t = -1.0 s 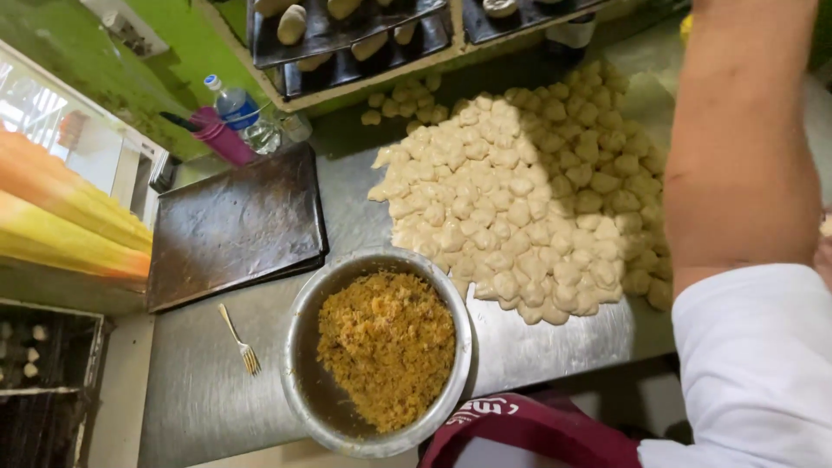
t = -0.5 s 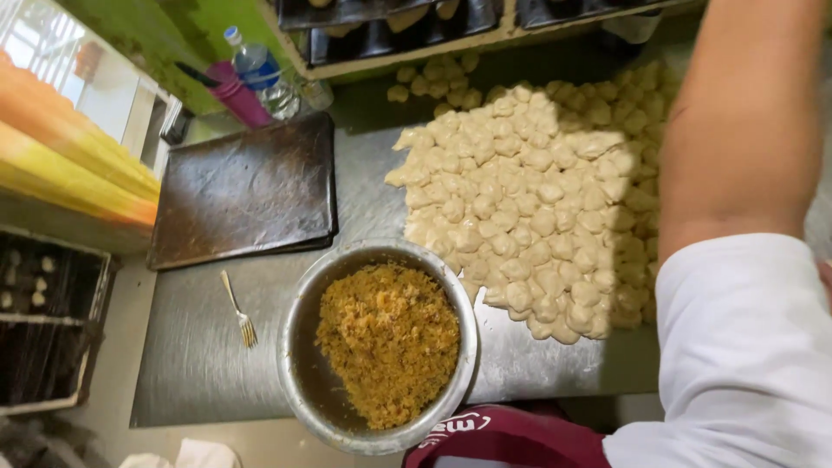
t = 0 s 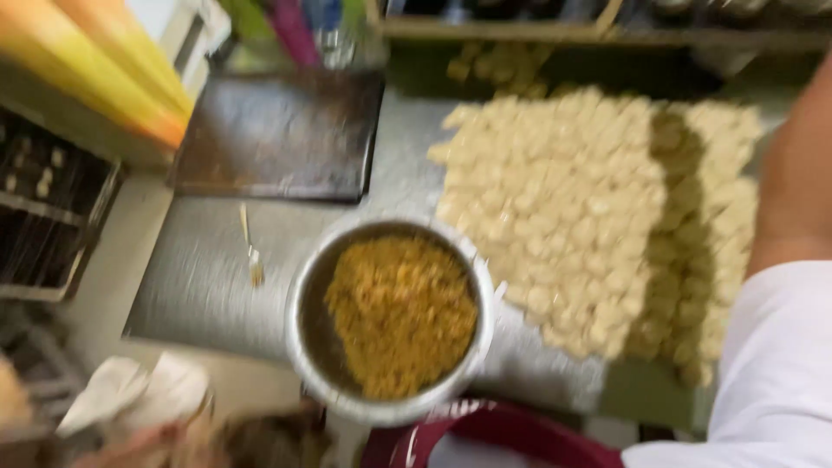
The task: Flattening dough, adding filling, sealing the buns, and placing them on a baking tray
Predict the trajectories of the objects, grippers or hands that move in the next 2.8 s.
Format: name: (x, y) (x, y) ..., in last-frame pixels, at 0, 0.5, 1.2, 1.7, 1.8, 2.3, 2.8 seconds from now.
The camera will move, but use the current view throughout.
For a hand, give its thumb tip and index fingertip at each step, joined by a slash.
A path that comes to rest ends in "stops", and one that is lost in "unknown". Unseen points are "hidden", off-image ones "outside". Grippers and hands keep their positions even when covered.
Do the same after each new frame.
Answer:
metal bowl of yellow filling: (390, 319) (390, 319) (287, 302) (315, 299) stops
small dough piece: hidden hidden (476, 275) (466, 325) (474, 392) (465, 360) hidden
small dough piece: hidden hidden hidden (467, 252) (468, 250) (347, 200) hidden
small dough piece: hidden hidden hidden hidden hidden (461, 249) (440, 259)
left hand: (309, 444)/(306, 427) (250, 323)/(241, 300) (232, 233)/(239, 237) (459, 233)/(476, 235) (465, 234)/(476, 233) (346, 195)/(341, 184) (448, 238)/(419, 218)
right hand: (729, 20)/(729, 7) (484, 276)/(481, 261) (407, 338)/(416, 319) (465, 349)/(469, 366) (496, 418)/(494, 421) (459, 336)/(459, 335) (428, 289)/(427, 314)

